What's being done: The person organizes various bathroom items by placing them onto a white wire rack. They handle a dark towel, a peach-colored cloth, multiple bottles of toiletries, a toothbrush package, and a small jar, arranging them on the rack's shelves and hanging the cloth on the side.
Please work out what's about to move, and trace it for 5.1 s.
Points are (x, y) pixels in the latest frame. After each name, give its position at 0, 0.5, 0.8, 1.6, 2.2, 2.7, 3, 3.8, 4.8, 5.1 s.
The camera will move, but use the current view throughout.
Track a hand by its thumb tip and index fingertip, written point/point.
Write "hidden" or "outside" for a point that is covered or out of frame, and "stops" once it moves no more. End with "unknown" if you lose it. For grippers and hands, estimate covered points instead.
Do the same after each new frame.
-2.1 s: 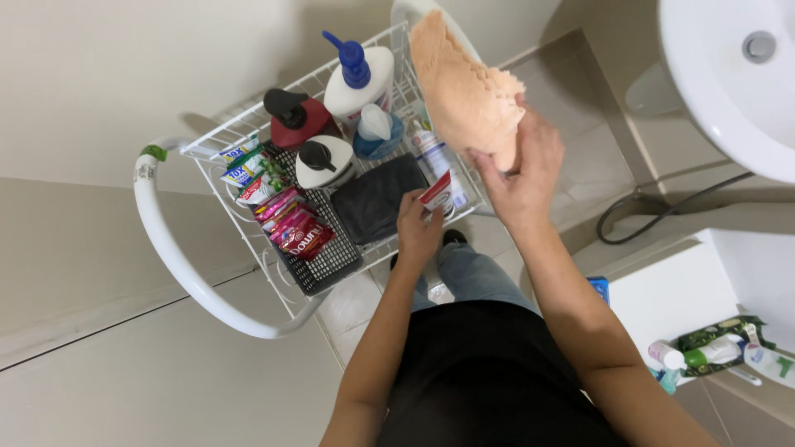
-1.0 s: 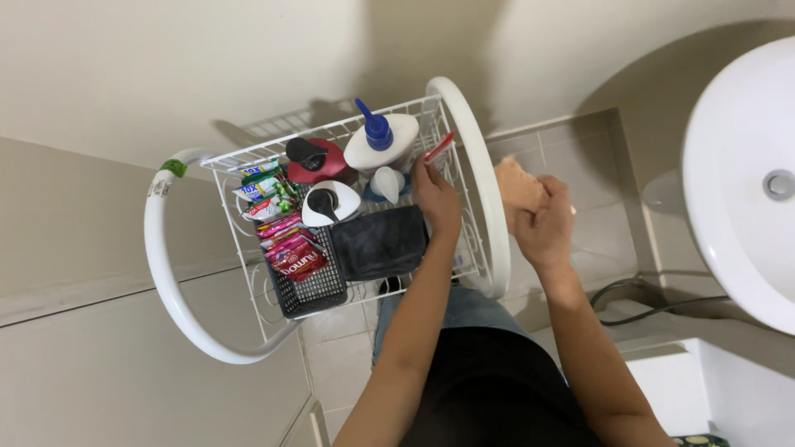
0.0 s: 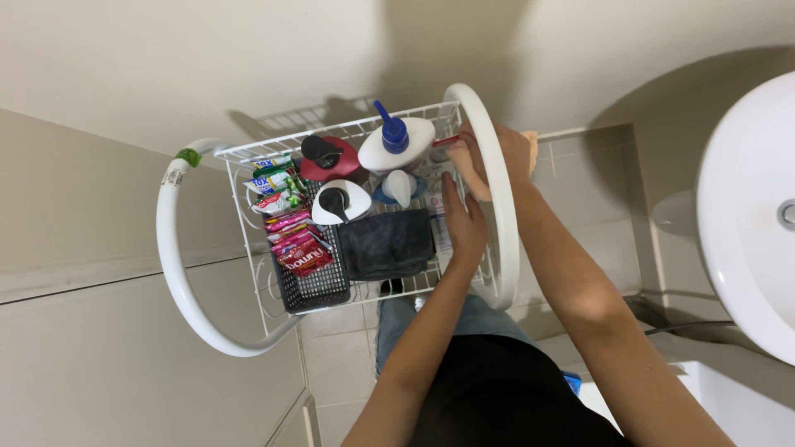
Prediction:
peach cloth: (472, 168) (472, 169) (475, 171) (558, 198) (495, 191) (499, 176) (510, 164) (503, 162) (454, 133) (454, 133)
left hand: (467, 197)/(446, 173) (462, 184)/(447, 158) (463, 180)/(447, 151) (508, 248)/(499, 215) (464, 246)/(445, 223) (465, 290)/(443, 238) (459, 294)/(443, 252) (436, 290)/(433, 253) (542, 440)/(549, 412) outside
right hand: (450, 136)/(466, 143) (461, 137)/(461, 131) (465, 144)/(473, 138) (633, 179)/(641, 169) (574, 260)/(579, 208) (520, 241)/(533, 218) (531, 240)/(533, 233) (533, 246)/(533, 229) (562, 442)/(575, 428) outside

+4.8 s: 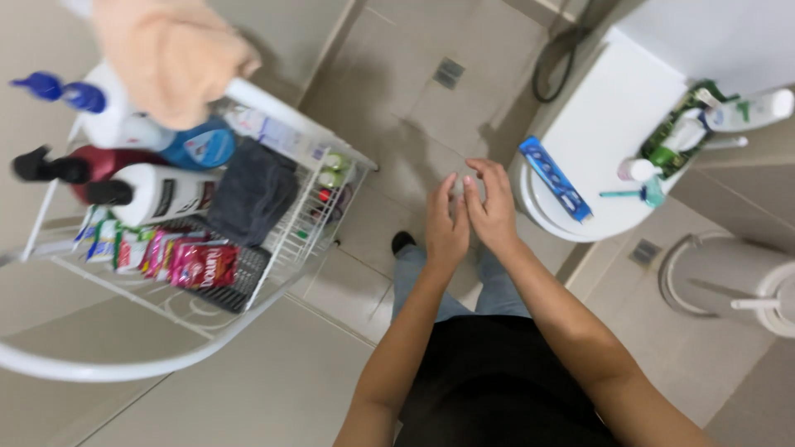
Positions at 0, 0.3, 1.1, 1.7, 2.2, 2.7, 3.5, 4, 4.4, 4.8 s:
blue toothbrush package: (554, 179) (554, 179) (547, 172) (446, 217) (353, 263) (305, 232) (301, 212) (306, 224) (312, 218) (312, 218)
left hand: (464, 199)/(453, 176) (553, 212)/(542, 193) (516, 214)/(510, 211) (448, 251)/(445, 250) (373, 261)/(369, 265) (323, 233)/(322, 233) (315, 246)/(308, 242) (331, 243)/(308, 240) (399, 244)/(382, 238) (506, 238)/(502, 240)
right hand: (465, 181)/(465, 162) (558, 201)/(569, 189) (562, 207)/(575, 188) (483, 234)/(483, 220) (391, 280)/(385, 253) (328, 234)/(329, 217) (318, 207)/(298, 199) (320, 230)/(305, 223) (406, 239)/(400, 228) (512, 234)/(512, 221)

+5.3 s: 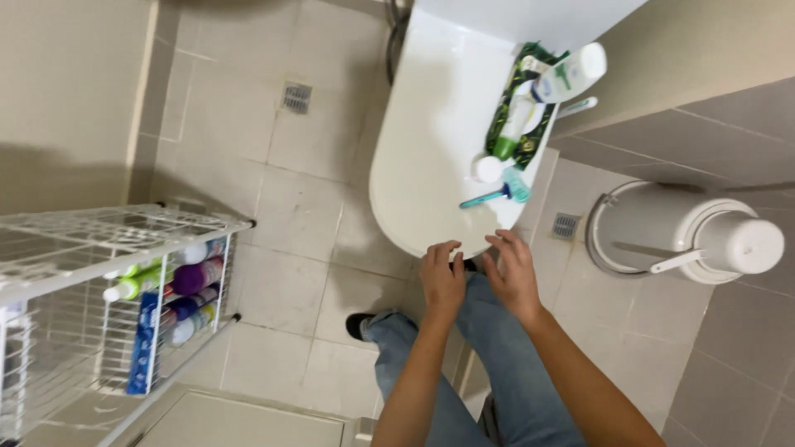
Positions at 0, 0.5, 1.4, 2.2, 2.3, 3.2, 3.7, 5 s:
blue toothbrush package: (143, 343) (143, 343) (143, 343) (143, 343) (143, 343) (143, 343) (136, 342) (115, 306)
small white bottle with green cap: (514, 128) (510, 125) (463, 165) (322, 332) (300, 351) (169, 402) (172, 384) (166, 364)
left hand: (460, 251)/(459, 248) (509, 202)/(505, 192) (482, 170)/(451, 163) (330, 343)/(311, 326) (305, 362)/(286, 347) (169, 404)/(142, 407) (171, 384)/(147, 389) (166, 361)/(139, 367)
right hand: (482, 255)/(484, 237) (500, 141)/(519, 139) (472, 189)/(469, 160) (331, 352)/(315, 325) (311, 369)/(292, 346) (158, 376)/(143, 383) (151, 371)/(140, 359) (123, 326)/(103, 323)

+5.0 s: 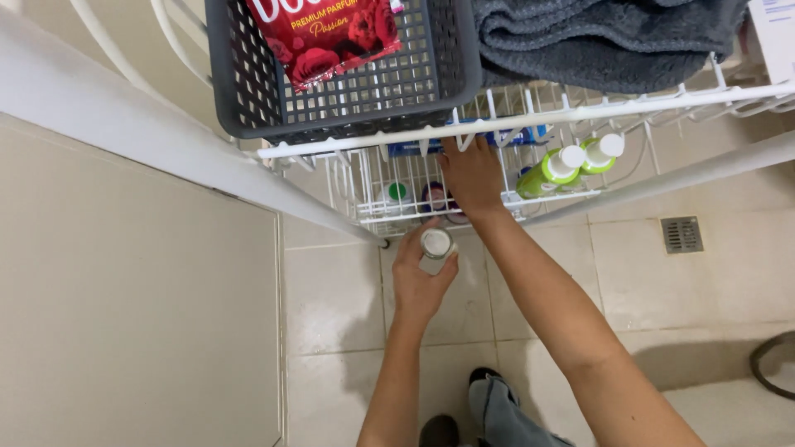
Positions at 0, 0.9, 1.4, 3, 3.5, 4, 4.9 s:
blue toothbrush package: (466, 138) (469, 128) (469, 153) (495, 85) (503, 57) (411, 64) hidden
small white bottle with green cap: (435, 247) (423, 255) (401, 226) (423, 178) (428, 175) (430, 178) (443, 36)
left hand: (457, 255)/(437, 218) (445, 262)/(429, 228) (427, 233)/(402, 202) (443, 188)/(424, 153) (447, 185)/(426, 148) (450, 192)/(426, 153) (413, 277)/(161, 46)
right hand: (443, 157)/(447, 132) (437, 151)/(424, 119) (458, 174)/(429, 152) (463, 102)/(460, 96) (458, 118)/(467, 77) (462, 185)/(442, 150) (348, 189)/outside

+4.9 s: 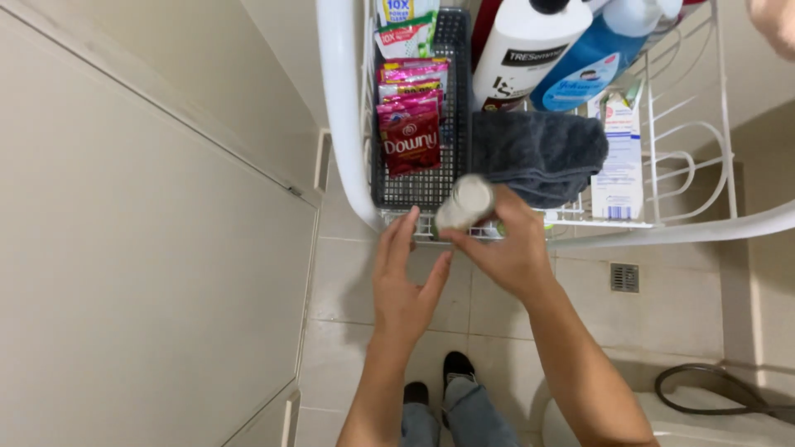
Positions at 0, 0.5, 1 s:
small white bottle with green cap: (465, 205) (408, 153) (406, 172)
left hand: (451, 254)/(417, 207) (438, 253)/(408, 218) (434, 249)/(402, 214)
right hand: (438, 233)/(468, 196) (385, 180)/(407, 140) (388, 199)/(405, 156)

